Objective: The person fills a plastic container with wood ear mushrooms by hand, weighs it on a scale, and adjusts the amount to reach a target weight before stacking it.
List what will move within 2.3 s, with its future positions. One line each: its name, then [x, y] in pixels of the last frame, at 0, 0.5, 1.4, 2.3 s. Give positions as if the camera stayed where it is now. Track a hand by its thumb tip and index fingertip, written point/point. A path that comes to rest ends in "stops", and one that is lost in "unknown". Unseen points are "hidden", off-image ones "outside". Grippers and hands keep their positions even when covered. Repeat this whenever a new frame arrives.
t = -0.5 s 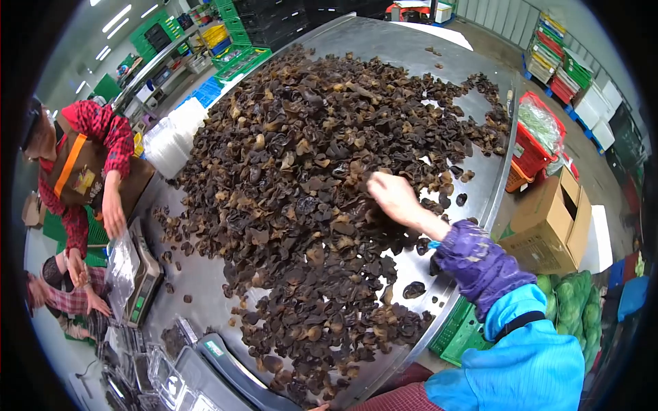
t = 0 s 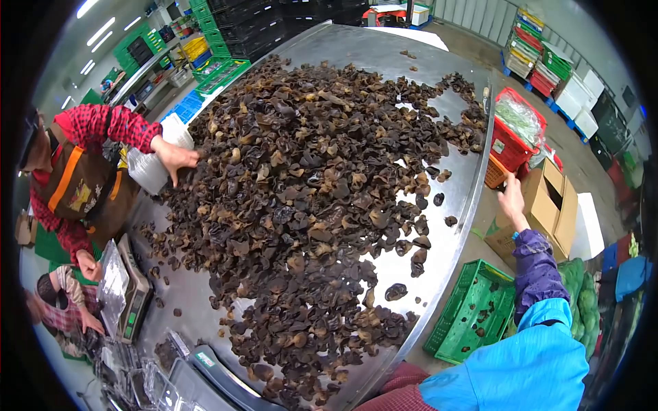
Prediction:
bunch of wood ear mushrooms: [334, 200] [306, 219] [253, 272] [311, 312]
left hand: outside/[317, 409] outside/[319, 410] outside/[321, 410] [330, 374]/[297, 358]
right hand: [500, 192]/[505, 175] [307, 227]/[318, 202] [271, 293]/[260, 266] [344, 282]/[337, 245]

